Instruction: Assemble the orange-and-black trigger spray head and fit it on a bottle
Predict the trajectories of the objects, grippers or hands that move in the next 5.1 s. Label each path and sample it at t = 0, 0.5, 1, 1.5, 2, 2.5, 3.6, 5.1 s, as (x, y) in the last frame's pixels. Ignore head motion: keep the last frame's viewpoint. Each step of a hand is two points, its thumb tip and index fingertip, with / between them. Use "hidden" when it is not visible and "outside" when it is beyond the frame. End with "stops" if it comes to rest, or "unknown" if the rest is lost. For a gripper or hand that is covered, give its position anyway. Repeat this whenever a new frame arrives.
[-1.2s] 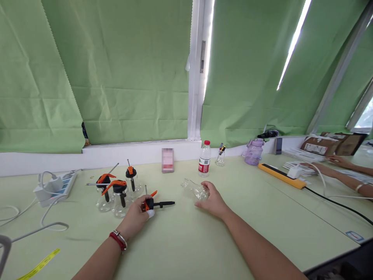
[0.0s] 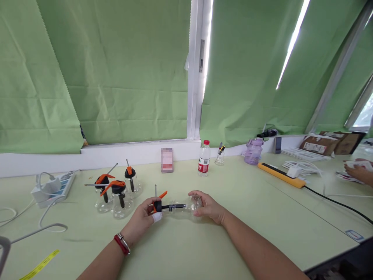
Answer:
orange-and-black trigger spray head: (159, 206) (163, 209) (164, 209) (161, 215) (155, 212) (151, 209) stops
clear flared plastic bottle: (186, 207) (184, 209) (184, 210) (182, 214) (176, 213) (171, 209) (176, 215) (175, 212)
left hand: (164, 213)/(163, 201) (169, 217)/(169, 203) (168, 213)/(170, 204) (165, 212)/(164, 208) (160, 199)/(160, 209) (155, 196)/(154, 207) (164, 204)/(159, 210) (161, 202)/(157, 207)
right hand: (195, 215)/(190, 195) (193, 218)/(187, 197) (193, 219)/(187, 198) (191, 228)/(184, 200) (181, 231)/(176, 197) (172, 220)/(173, 193) (179, 197)/(178, 204) (179, 206)/(179, 196)

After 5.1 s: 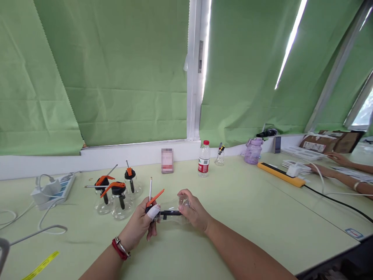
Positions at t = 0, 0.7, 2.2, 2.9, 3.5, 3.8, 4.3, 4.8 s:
left hand: (161, 203)/(157, 208) (167, 223)/(159, 210) (163, 217)/(155, 207) (161, 215)/(154, 205) (163, 216)/(156, 207) (161, 213)/(154, 205) (163, 215)/(155, 206) (163, 216)/(156, 207)
right hand: (179, 207)/(179, 197) (182, 196)/(177, 207) (180, 202)/(177, 203) (181, 212)/(177, 191) (183, 197)/(176, 200) (181, 211)/(179, 189) (182, 203)/(177, 195) (184, 195)/(177, 203)

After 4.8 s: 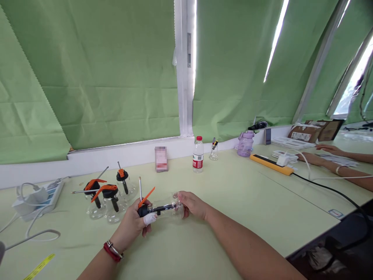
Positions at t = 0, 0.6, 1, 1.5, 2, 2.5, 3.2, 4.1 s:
right hand: (179, 193)/(173, 202) (178, 198)/(173, 192) (180, 192)/(173, 199) (178, 201)/(173, 193) (178, 199)/(173, 190) (178, 202)/(173, 190) (180, 192)/(174, 200) (179, 194)/(173, 199)

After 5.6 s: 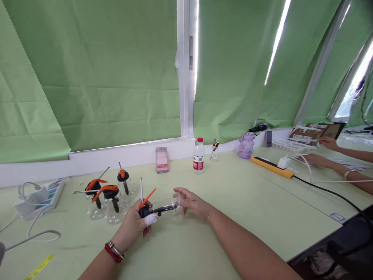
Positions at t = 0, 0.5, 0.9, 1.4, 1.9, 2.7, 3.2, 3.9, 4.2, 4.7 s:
right hand: (179, 200)/(174, 191) (177, 200)/(173, 197) (178, 197)/(176, 207) (177, 206)/(173, 193) (178, 197)/(175, 207) (178, 205)/(173, 192) (178, 197)/(172, 203) (178, 206)/(173, 193) (178, 199)/(172, 198) (179, 195)/(173, 201)

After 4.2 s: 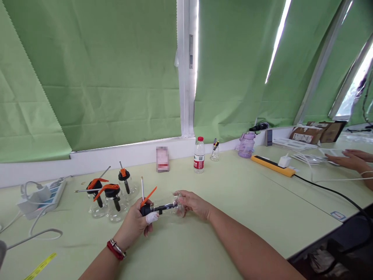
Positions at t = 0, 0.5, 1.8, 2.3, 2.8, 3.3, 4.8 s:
right hand: (178, 198)/(172, 197) (180, 194)/(173, 200) (180, 193)/(175, 201) (180, 206)/(174, 190) (179, 199)/(173, 195) (180, 193)/(175, 202) (179, 200)/(173, 192)

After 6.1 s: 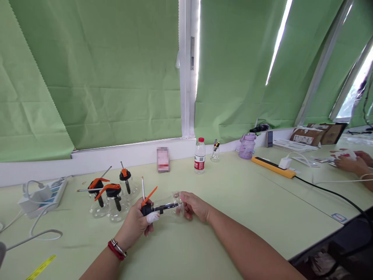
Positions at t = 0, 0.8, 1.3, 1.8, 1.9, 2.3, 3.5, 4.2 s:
orange-and-black trigger spray head: (146, 209) (148, 210) (142, 201) (153, 215) (153, 215) (153, 214) (153, 214) (148, 208)
clear flared plastic bottle: (170, 206) (172, 208) (160, 218) (153, 248) (152, 247) (153, 246) (153, 246) (158, 234)
left hand: (160, 215)/(152, 206) (161, 218)/(152, 208) (148, 198)/(147, 197) (160, 207)/(157, 218) (159, 206)/(157, 217) (158, 205)/(156, 217) (159, 205)/(156, 216) (154, 201)/(154, 210)
right hand: (180, 193)/(175, 200) (180, 194)/(176, 204) (169, 216)/(165, 219) (177, 195)/(181, 205) (176, 199)/(179, 203) (175, 200)/(177, 199) (176, 202)/(179, 200) (180, 208)/(179, 209)

